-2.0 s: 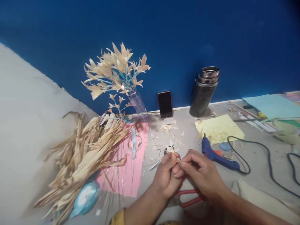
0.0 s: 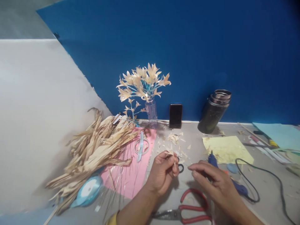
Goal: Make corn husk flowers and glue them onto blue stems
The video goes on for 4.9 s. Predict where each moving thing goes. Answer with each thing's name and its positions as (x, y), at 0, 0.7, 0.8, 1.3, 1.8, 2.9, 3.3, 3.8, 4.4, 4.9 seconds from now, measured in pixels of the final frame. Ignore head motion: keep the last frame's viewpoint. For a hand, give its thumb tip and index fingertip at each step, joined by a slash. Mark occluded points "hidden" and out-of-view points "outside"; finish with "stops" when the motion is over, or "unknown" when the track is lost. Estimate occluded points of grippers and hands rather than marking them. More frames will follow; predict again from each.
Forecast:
corn husk flower on thin wire: (172, 155) (178, 160) (178, 161) (178, 162) (179, 163) (181, 162) (179, 162) (179, 161) (178, 162) (179, 164)
left hand: (177, 158)/(174, 158) (183, 164)/(178, 165) (183, 165)/(178, 165) (184, 165)/(180, 166) (184, 167)/(181, 170) (189, 172)/(187, 164) (186, 167)/(185, 169) (186, 168)/(187, 171) (188, 169)/(189, 175) (187, 171)/(189, 176)
right hand: (194, 173)/(188, 174) (191, 175)/(190, 183) (191, 175)/(190, 183) (191, 177)/(188, 185) (191, 178)/(187, 187) (192, 175)/(191, 185) (192, 178)/(190, 188) stops

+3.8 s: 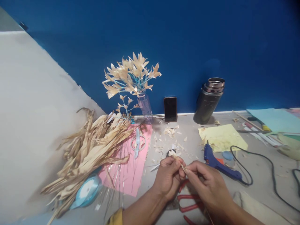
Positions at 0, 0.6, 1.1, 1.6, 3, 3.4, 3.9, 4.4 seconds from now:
corn husk flower on thin wire: (174, 155) (173, 156) (174, 157) (176, 160) (174, 156) (174, 159) (174, 161) (170, 165)
left hand: (180, 161)/(182, 164) (182, 162)/(184, 168) (182, 164)/(184, 168) (183, 164)/(185, 171) (179, 158)/(180, 162) (185, 164)/(185, 168) (181, 165)/(187, 169) (175, 164)/(183, 166)
right hand: (186, 169)/(185, 180) (186, 169)/(185, 180) (185, 170)/(185, 181) (186, 170)/(186, 183) (185, 166)/(184, 175) (187, 167)/(185, 173) (188, 169)/(185, 173) (187, 166)/(183, 167)

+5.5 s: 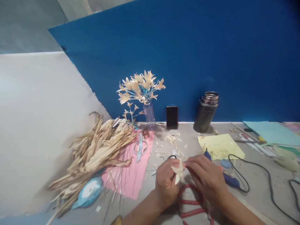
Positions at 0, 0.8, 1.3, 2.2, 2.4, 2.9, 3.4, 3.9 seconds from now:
corn husk flower on thin wire: (179, 172) (208, 191) (170, 165) (173, 137) (179, 134) (173, 136) (172, 138) (171, 140)
left hand: (180, 170)/(187, 172) (189, 173)/(197, 174) (179, 164)/(183, 165) (180, 171)/(182, 166) (183, 180)/(186, 175) (138, 169)/(134, 172) (132, 172)/(134, 175) (140, 162)/(138, 168)
right hand: (191, 168)/(184, 168) (188, 167)/(184, 170) (188, 163)/(184, 165) (183, 166)/(182, 173) (184, 169)/(184, 176) (181, 174)/(183, 181) (180, 176)/(182, 184) (179, 177)/(181, 184)

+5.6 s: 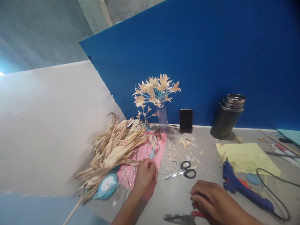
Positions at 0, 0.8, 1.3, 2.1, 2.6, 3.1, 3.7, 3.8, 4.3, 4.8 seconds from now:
corn husk flower on thin wire: (238, 139) (238, 139) (237, 135) (214, 174) (197, 174) (198, 188) (152, 160) (148, 157) (151, 162) (174, 156)
right hand: (192, 195)/(195, 205) (269, 143)/(264, 148) (239, 134)/(241, 131) (217, 165)/(220, 176) (211, 170)/(214, 183) (199, 182)/(206, 194) (188, 174)/(188, 180) (179, 172)/(179, 175) (173, 170)/(172, 173) (193, 171)/(192, 178)

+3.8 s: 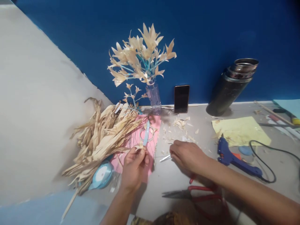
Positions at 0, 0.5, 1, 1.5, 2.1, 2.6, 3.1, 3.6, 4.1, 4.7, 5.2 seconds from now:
corn husk flower on thin wire: (140, 147) (144, 150) (169, 142) (179, 142) (180, 146) (181, 147) (181, 147) (180, 147) (181, 148) stops
left hand: (147, 150)/(146, 151) (148, 151)/(149, 152) (174, 144)/(174, 144) (184, 145)/(183, 147) (188, 149)/(184, 150) (190, 151)/(186, 154) (188, 152)/(186, 152) (186, 150)/(186, 153) (188, 152)/(188, 155) (189, 153)/(188, 156) (189, 154)/(189, 158)
right hand: (174, 155)/(175, 157) (169, 153)/(168, 156) (191, 156)/(189, 162) (192, 154)/(189, 159) (192, 158)/(191, 165) (191, 155)/(191, 166) (191, 156)/(191, 165) (194, 158)/(192, 168) (196, 161)/(197, 174) (197, 162)/(199, 178) (196, 162)/(197, 177)

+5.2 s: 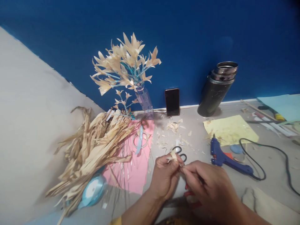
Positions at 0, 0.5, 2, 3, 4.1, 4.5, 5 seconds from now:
corn husk flower on thin wire: (173, 157) (174, 158) (179, 167) (184, 175) (189, 170) (184, 166) (178, 171)
left hand: (180, 161)/(181, 165) (181, 163)/(182, 166) (182, 167)/(184, 172) (179, 169)/(183, 171) (181, 172)/(185, 173) (179, 168)/(182, 174) (174, 168)/(179, 170)
right hand: (188, 169)/(190, 184) (189, 168)/(190, 184) (184, 168)/(185, 176) (187, 165)/(183, 172) (189, 165)/(186, 173) (188, 165)/(184, 172) (184, 163)/(181, 167)

